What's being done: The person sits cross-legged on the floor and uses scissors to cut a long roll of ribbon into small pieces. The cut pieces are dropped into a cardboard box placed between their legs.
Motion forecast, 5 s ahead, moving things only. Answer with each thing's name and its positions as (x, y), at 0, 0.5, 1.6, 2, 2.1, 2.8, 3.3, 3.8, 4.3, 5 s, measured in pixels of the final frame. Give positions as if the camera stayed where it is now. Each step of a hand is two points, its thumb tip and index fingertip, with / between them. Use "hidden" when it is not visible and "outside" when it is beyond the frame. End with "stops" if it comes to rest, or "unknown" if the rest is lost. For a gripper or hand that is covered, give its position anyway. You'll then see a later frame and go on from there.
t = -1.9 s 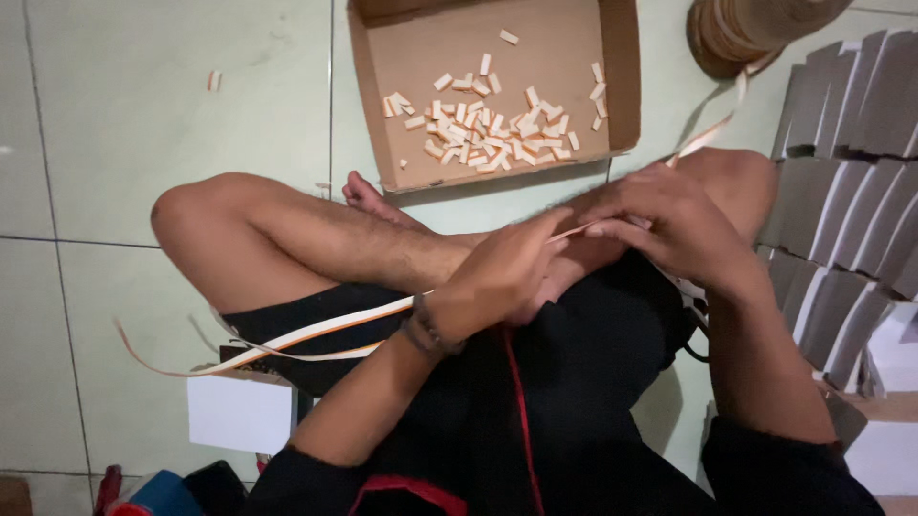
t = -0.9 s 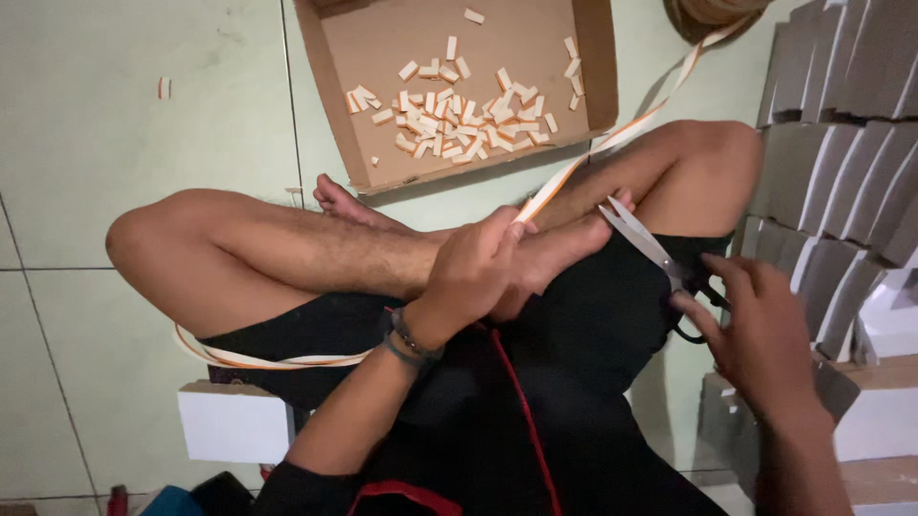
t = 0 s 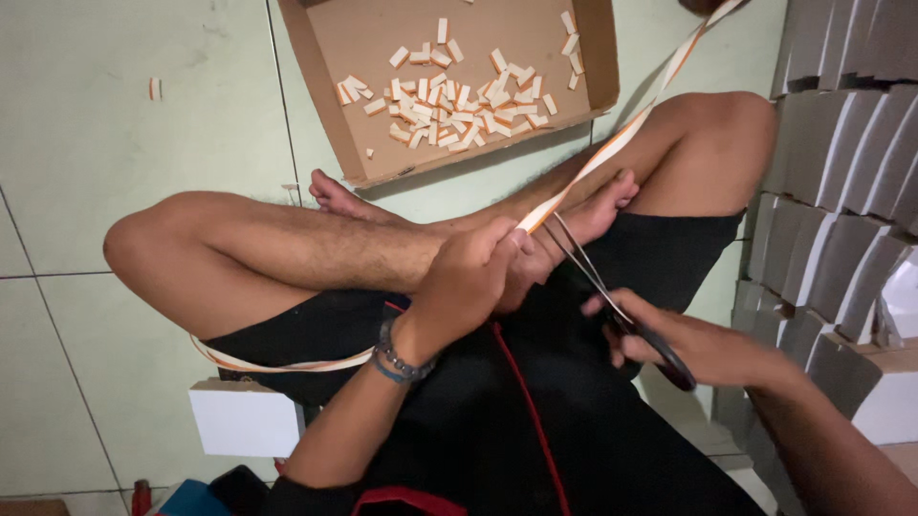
black-handled scissors: (614, 307) (581, 280) (680, 258) (656, 277) (653, 284) (621, 348) stops
long white and orange ribbon strip: (522, 229) (534, 238) (414, 292) (400, 302) (403, 307) (369, 347) (450, 291) (578, 265) (433, 319) (280, 382)
left hand: (519, 234)/(525, 256) (534, 231)/(547, 249) (485, 214)/(524, 204) (493, 235)/(511, 257) (505, 255)/(515, 289) (478, 320)/(499, 323) (425, 291)/(467, 269) (386, 306)/(423, 292) (224, 428)/(237, 439) (414, 310)/(426, 355)
right hand: (620, 347)/(586, 314) (581, 316)/(550, 296) (689, 312)/(707, 245) (661, 289)/(654, 248) (595, 267)/(583, 237) (490, 278)/(494, 250) (635, 185)/(634, 174) (895, 193)/(901, 212) (639, 227)/(634, 224) (462, 268)/(445, 248)

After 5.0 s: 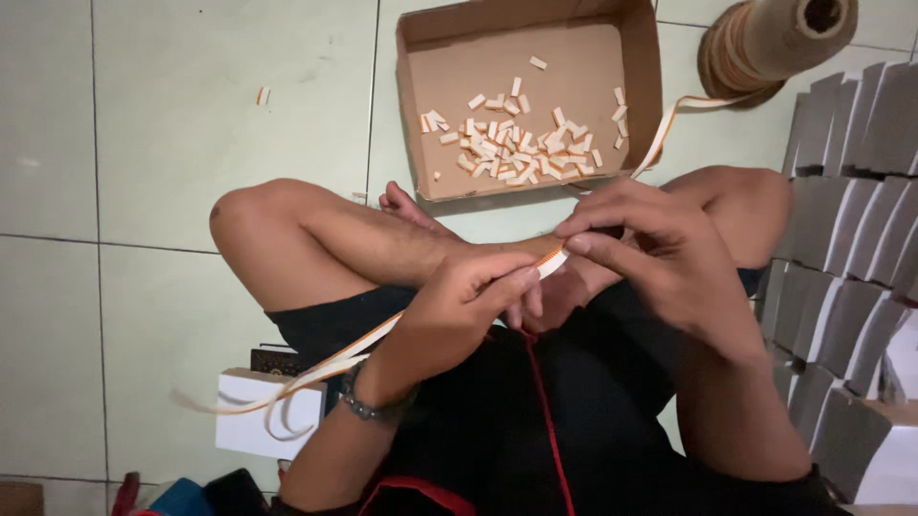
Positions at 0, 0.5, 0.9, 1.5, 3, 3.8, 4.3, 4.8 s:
long white and orange ribbon strip: (402, 321) (406, 287) (400, 285) (406, 295) (598, 278) (607, 235) (617, 277) (648, 281)
left hand: (532, 270)/(530, 315) (534, 258)/(539, 291) (527, 251)/(546, 240) (548, 243)/(564, 243) (552, 299)/(567, 288) (366, 319)/(383, 319) (465, 294)/(466, 295) (471, 260)/(476, 248)
right hand: (571, 244)/(558, 227) (555, 248)/(540, 239) (548, 249)/(536, 236) (565, 229)/(562, 217) (818, 132)/(824, 137) (864, 135)/(854, 129) (818, 184)/(814, 158) (535, 256)/(515, 235)

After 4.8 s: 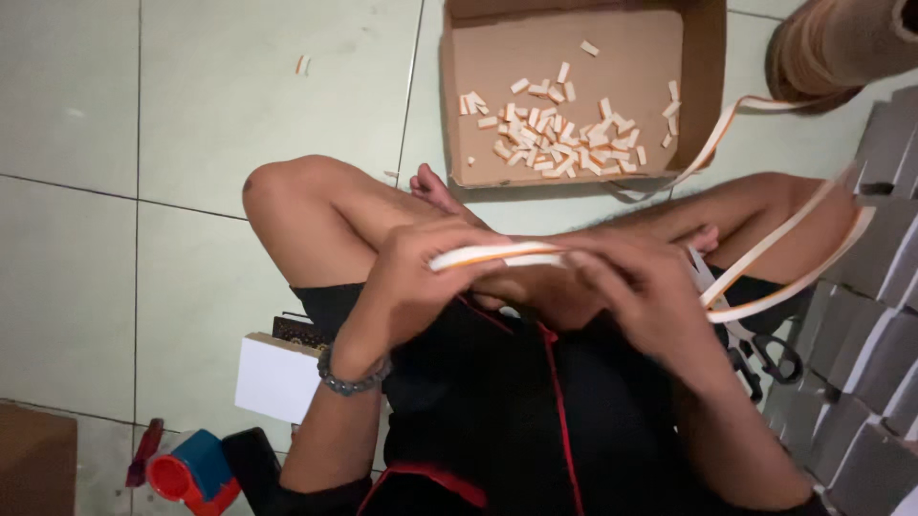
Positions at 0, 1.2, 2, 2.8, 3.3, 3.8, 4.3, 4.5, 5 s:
long white and orange ribbon strip: (688, 298) (710, 286) (745, 345) (760, 344) (762, 341) (751, 338) (749, 321) (746, 320) (719, 322)
left hand: (501, 260)/(507, 248) (562, 228)/(542, 174) (601, 262)/(598, 264) (603, 255)/(602, 233) (606, 261)/(607, 240) (591, 257)/(593, 240) (581, 253)/(595, 231) (579, 249)/(593, 232) (562, 258)/(570, 241)
right hand: (568, 260)/(549, 237) (627, 245)/(619, 233) (602, 242)/(606, 227) (599, 262)/(601, 249) (595, 272)/(600, 262) (589, 267)/(593, 261) (582, 257)/(592, 243) (580, 260)/(587, 246) (582, 266)/(576, 259)

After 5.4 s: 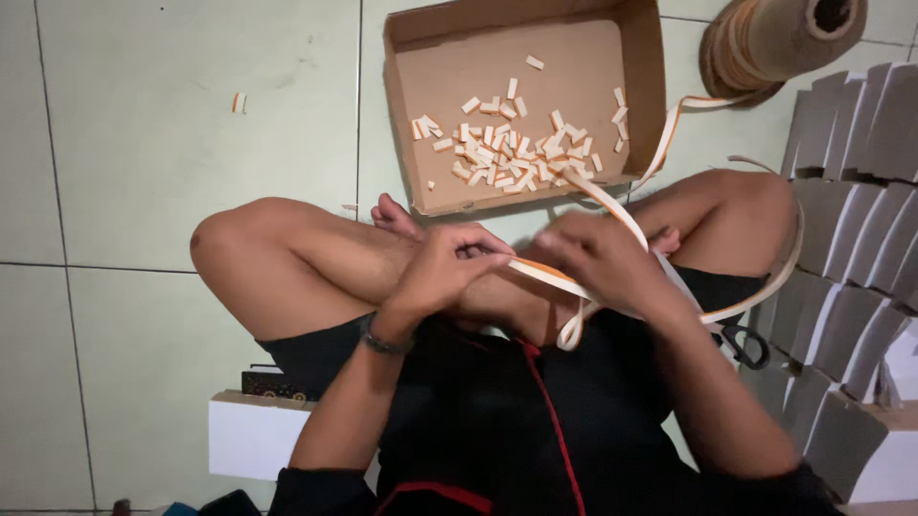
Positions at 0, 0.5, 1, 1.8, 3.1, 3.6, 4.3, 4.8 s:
long white and orange ribbon strip: (610, 294) (592, 281) (569, 278) (662, 288) (569, 242) (308, 169) (899, 240) (686, 189)
small cut ribbon piece: hidden (519, 152) (525, 221) (513, 292) hidden hidden hidden (619, 250)
left hand: (508, 261)/(514, 251) (469, 243)/(474, 232) (470, 258)/(476, 246) (509, 281)/(524, 272) (226, 213)/(226, 211) (111, 295)/(108, 296) (892, 304)/outside (597, 246)/(622, 230)
right hand: (540, 237)/(535, 236) (535, 171)/(523, 143) (515, 222)/(514, 211) (513, 285)/(516, 281) (702, 195)/(721, 204) unknown

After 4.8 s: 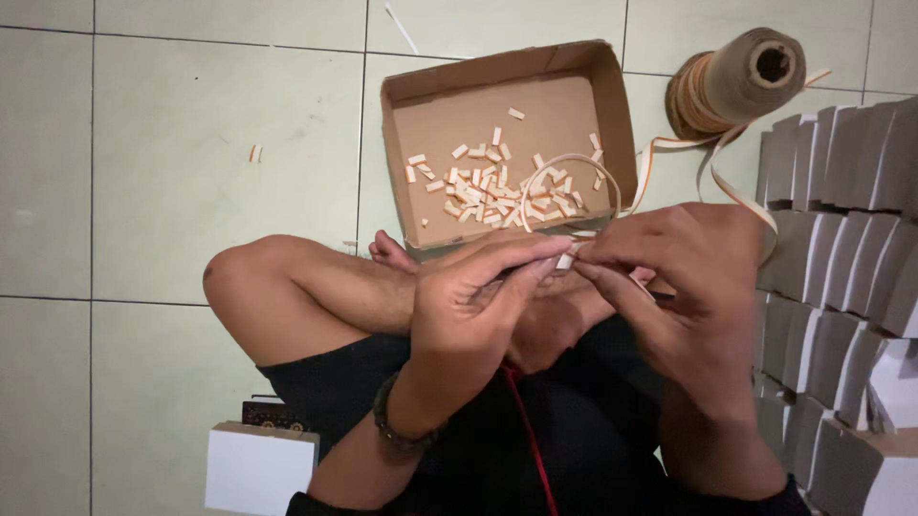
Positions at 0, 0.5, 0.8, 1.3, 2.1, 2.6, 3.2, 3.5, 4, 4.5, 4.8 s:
black-handled scissors: (719, 360) (719, 360) (719, 360) (719, 360) (719, 360) (719, 360) (719, 360) (661, 327) (664, 336) (481, 257) (480, 220)
long white and orange ribbon strip: (614, 208) (626, 212) (637, 203) (634, 208) (625, 217) (649, 177) (656, 202) (641, 199) (619, 202) (610, 206) (608, 204)
small cut ribbon piece: (565, 261) (573, 265) (577, 267) (574, 276) (569, 290) (500, 182) (491, 201) (484, 195) (482, 192) (473, 171) (482, 173)
left hand: (547, 258)/(566, 244) (559, 269)/(567, 255) (556, 271)/(560, 253) (537, 285)/(560, 278) (550, 293)/(564, 283) (492, 184)/(498, 176) (485, 198)/(488, 197) (478, 196)/(480, 194) (477, 192)/(479, 189) (467, 170)/(467, 162) (466, 174)/(469, 167)
right hand: (577, 254)/(582, 258) (573, 257)/(580, 262) (572, 277)/(572, 256) (573, 275)/(566, 272) (582, 286)/(579, 276) (768, 162)/(763, 159) (714, 210)/(716, 193) (693, 371)/(717, 338) (688, 393)/(702, 338) (494, 282)/(478, 287) (480, 252)/(480, 242)

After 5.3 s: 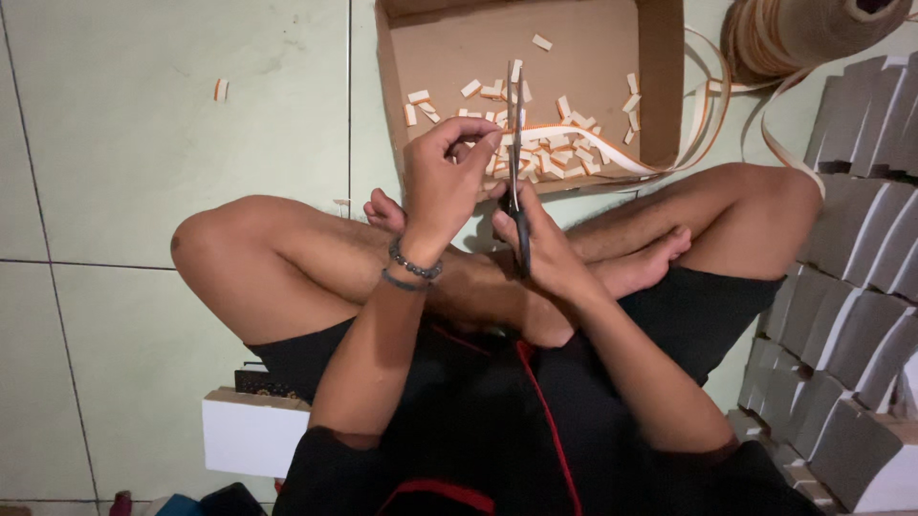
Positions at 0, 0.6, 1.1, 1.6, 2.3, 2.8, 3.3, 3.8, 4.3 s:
black-handled scissors: (514, 189) (511, 193) (516, 191) (636, 74) (606, 97) (570, 130) (594, 108) (587, 103) (574, 106)
long white and orange ribbon strip: (657, 171) (655, 173) (658, 171) (705, 148) (688, 153) (679, 163) (673, 170) stops
small cut ribbon piece: (503, 138) (501, 142) (504, 150) (482, 137) (484, 136) (508, 161) (513, 154) (526, 163) (528, 167)
left hand: (494, 142)/(499, 133) (491, 143)/(496, 134) (494, 150)/(500, 140) (486, 142)/(484, 124) (490, 148)/(490, 130) (504, 161)/(503, 148) (524, 157)/(516, 133) (522, 166)/(526, 147) (524, 171)/(529, 156)
right hand: (497, 214)/(494, 197) (493, 221)/(492, 205) (496, 217)/(495, 210) (587, 104)/(615, 82) (555, 159)/(563, 108) (547, 184)/(546, 133) (540, 174)/(557, 130) (536, 170)/(554, 126) (535, 170)/(553, 122)

